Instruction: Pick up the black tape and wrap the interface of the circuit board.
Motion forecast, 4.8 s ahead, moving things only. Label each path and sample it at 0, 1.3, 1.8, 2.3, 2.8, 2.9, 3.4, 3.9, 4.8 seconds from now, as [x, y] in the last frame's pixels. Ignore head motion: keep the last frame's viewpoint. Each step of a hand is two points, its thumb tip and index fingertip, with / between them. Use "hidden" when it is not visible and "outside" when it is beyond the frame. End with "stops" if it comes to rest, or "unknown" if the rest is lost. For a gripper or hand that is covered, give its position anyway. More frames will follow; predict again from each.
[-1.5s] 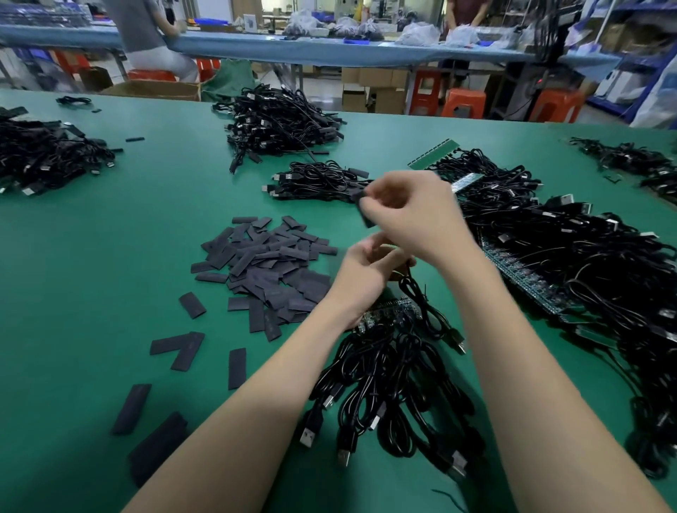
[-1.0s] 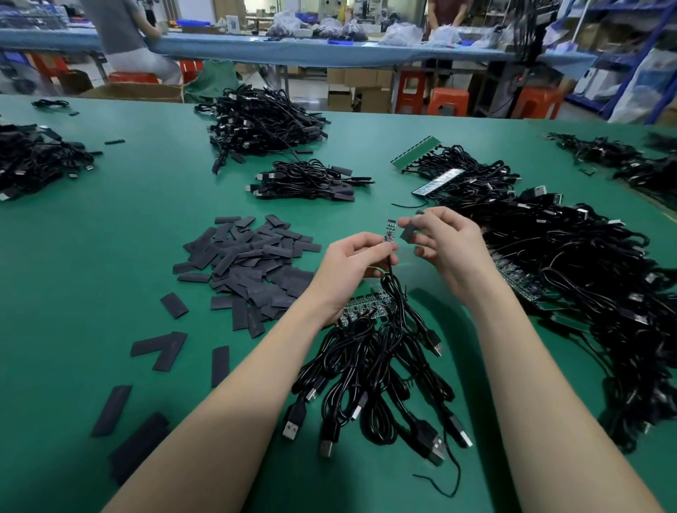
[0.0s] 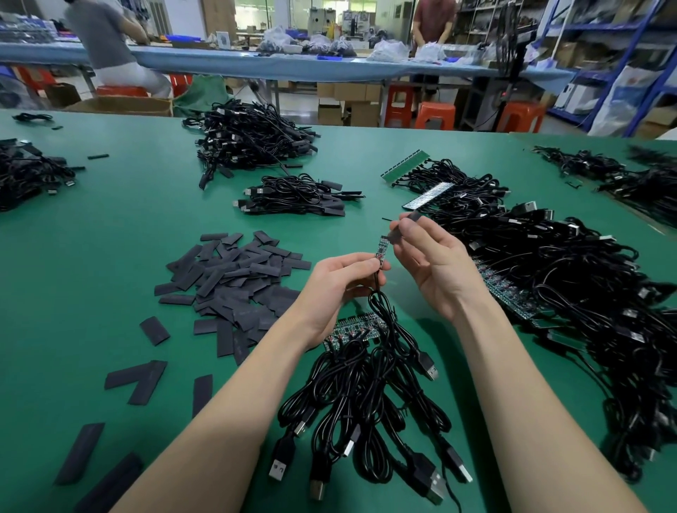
flat black tape sleeve: [403, 227] [407, 251] [402, 258] [411, 246] [411, 248] [411, 249] [402, 260] [392, 264] [385, 261]
black USB cable with small circuit board: [391, 326] [392, 338] [393, 339] [396, 328] [394, 327] [395, 330] [397, 337] [395, 336] [394, 332]
left hand: [381, 263]/[395, 269] [384, 277]/[393, 286] [387, 279]/[396, 289] [394, 282]/[386, 262] [394, 280]/[390, 266] [394, 283]/[391, 270] [396, 290]/[389, 279] [396, 287]/[384, 278] [393, 282]/[380, 274]
right hand: [402, 227]/[400, 218] [404, 261]/[403, 247] [399, 264]/[398, 252] [409, 244]/[405, 246] [409, 246]/[404, 248] [408, 246]/[405, 249] [398, 259]/[394, 264] [390, 265]/[385, 259] [388, 256]/[382, 242]

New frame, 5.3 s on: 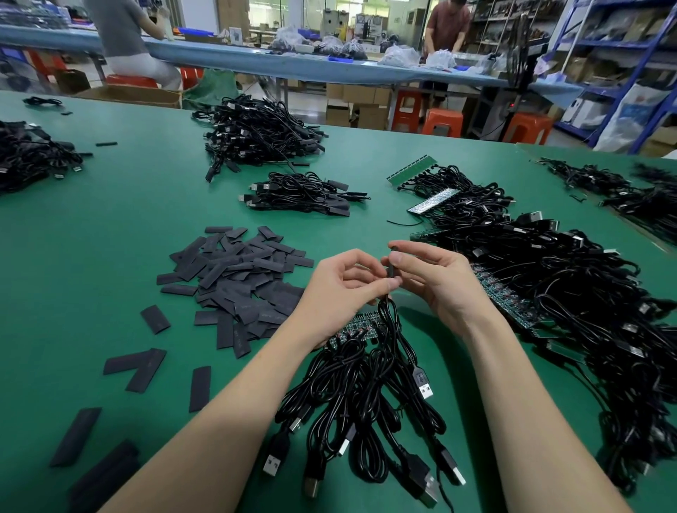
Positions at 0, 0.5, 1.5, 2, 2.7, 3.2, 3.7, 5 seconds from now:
flat black tape sleeve: [392, 263] [380, 239] [349, 168] [337, 186] stops
black USB cable with small circuit board: [395, 335] [392, 317] [307, 170] [308, 182] hidden hidden hidden hidden
circuit board strip with attached black cables: [353, 390] [353, 390] [353, 390] [353, 390] [356, 389] [354, 380] [355, 375] [355, 391]
left hand: [397, 285]/[385, 278] [383, 261]/[376, 255] [291, 166]/[297, 166] [318, 184]/[309, 168] [351, 224]/[353, 263] [387, 243]/[375, 262] [369, 301]/[369, 287] [387, 282]/[390, 269]
right hand: [394, 260]/[388, 246] [377, 291]/[371, 276] [381, 253]/[380, 255] [383, 253]/[379, 257] [357, 324]/[366, 307] [375, 310]/[375, 287] [375, 290]/[371, 290] [349, 226]/[350, 220]

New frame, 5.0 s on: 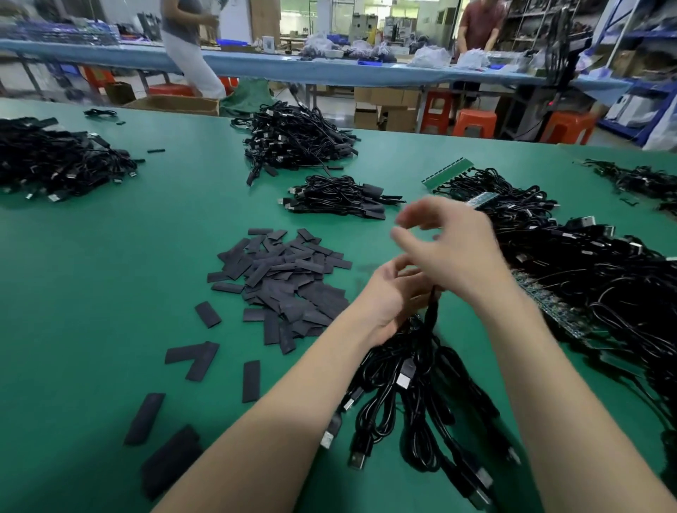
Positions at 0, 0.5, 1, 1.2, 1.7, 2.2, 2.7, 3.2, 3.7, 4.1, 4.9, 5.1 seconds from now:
flat black tape sleeve: hidden hidden [393, 241] [443, 223] [454, 234] [460, 235] [453, 253] [455, 252] [455, 254] [451, 259] stops
right hand: [393, 229]/[393, 224] [322, 292]/[321, 282] [388, 226]/[395, 227] [431, 230]/[446, 234] [456, 228]/[457, 220] [460, 237]/[453, 231] [455, 256]/[450, 244] [453, 251]/[449, 248] [455, 252]/[449, 250] [450, 262]/[441, 258] [452, 257]/[450, 260] [451, 258]/[446, 262]

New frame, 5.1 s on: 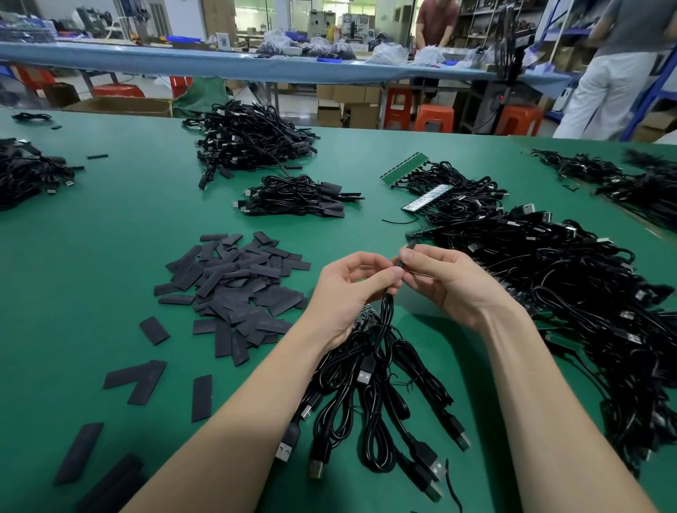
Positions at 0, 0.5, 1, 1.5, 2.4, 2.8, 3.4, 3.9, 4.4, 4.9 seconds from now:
circuit board strip with attached black cables: [358, 391] [358, 391] [358, 391] [358, 391] [358, 391] [358, 391] [358, 391] [358, 391] [351, 382] [354, 339]
black USB cable with small circuit board: [383, 324] [383, 319] [383, 320] [383, 320] [395, 301] [355, 240] [303, 195] hidden hidden hidden
flat black tape sleeve: [404, 255] [400, 247] [400, 248] [399, 248] [422, 231] [373, 185] [330, 188] stops
black USB cable with small circuit board: [420, 373] [420, 373] [420, 373] [420, 373] [420, 373] [420, 373] [420, 373] [420, 373] [414, 372] [412, 335]
left hand: [403, 276]/[394, 269] [398, 270]/[390, 263] [401, 270]/[392, 265] [398, 269]/[389, 264] [412, 289]/[404, 273] [369, 231]/[362, 222] [294, 213]/[291, 200] [363, 232]/[355, 243] [352, 246]/[348, 258] [362, 252]/[355, 253]
right hand: [403, 254]/[398, 258] [401, 238]/[394, 224] [403, 236]/[399, 225] [404, 237]/[397, 228] [429, 217]/[428, 211] [394, 233]/[389, 244] [385, 238]/[379, 253] [376, 254]/[373, 264] [376, 322]/[372, 310] [381, 282]/[377, 266]

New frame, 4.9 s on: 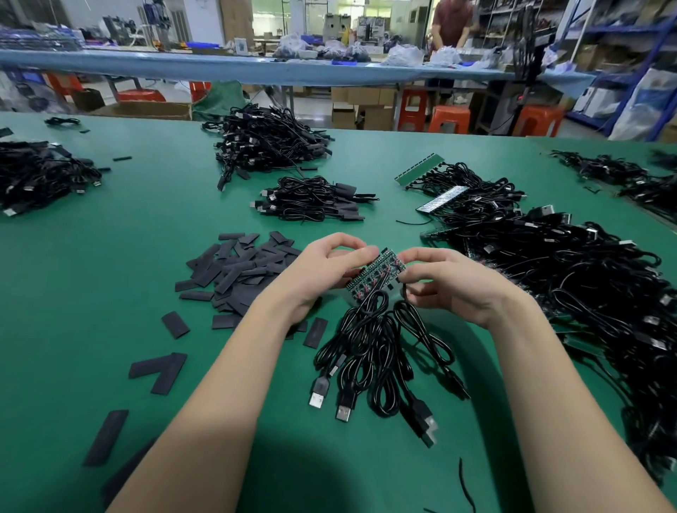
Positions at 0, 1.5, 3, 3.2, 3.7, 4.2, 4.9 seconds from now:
circuit board strip with attached black cables: [368, 336] [354, 376] stops
black USB cable with small circuit board: [426, 334] [431, 324] [427, 333] [427, 337] [423, 341] [422, 345] [420, 349]
flat black tape sleeve: hidden hidden [357, 225] [414, 218] [435, 225] [433, 232] [428, 266]
left hand: [376, 251]/[370, 253] [411, 278]/[392, 261] [407, 272]/[399, 264] [412, 275]/[407, 265] [414, 274]/[415, 265] [416, 280]/[416, 269] [418, 290]/[405, 273]
right hand: [395, 282]/[391, 266] [389, 245]/[391, 253] [350, 231]/[358, 228] [399, 227]/[415, 219] [427, 225]/[428, 220] [423, 235]/[426, 228] [422, 272]/[420, 258]

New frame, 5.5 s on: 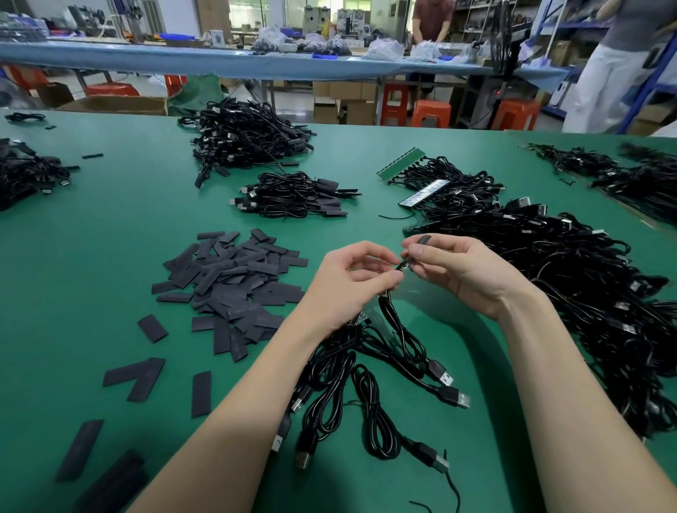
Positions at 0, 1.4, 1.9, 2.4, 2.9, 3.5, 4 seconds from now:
flat black tape sleeve: [417, 249] [409, 253] [409, 258] [402, 251] [403, 252] [397, 247] [399, 254]
left hand: [399, 278]/[398, 266] [403, 272]/[393, 267] [405, 276]/[391, 273] [399, 271]/[385, 270] [403, 272]/[388, 269] [397, 271]/[384, 269] [398, 277]/[385, 274]
right hand: [414, 251]/[403, 245] [405, 250]/[396, 249] [404, 259]/[395, 260] [398, 247]/[386, 235] [404, 242]/[395, 227] [396, 253]/[388, 233] [399, 249]/[389, 231]

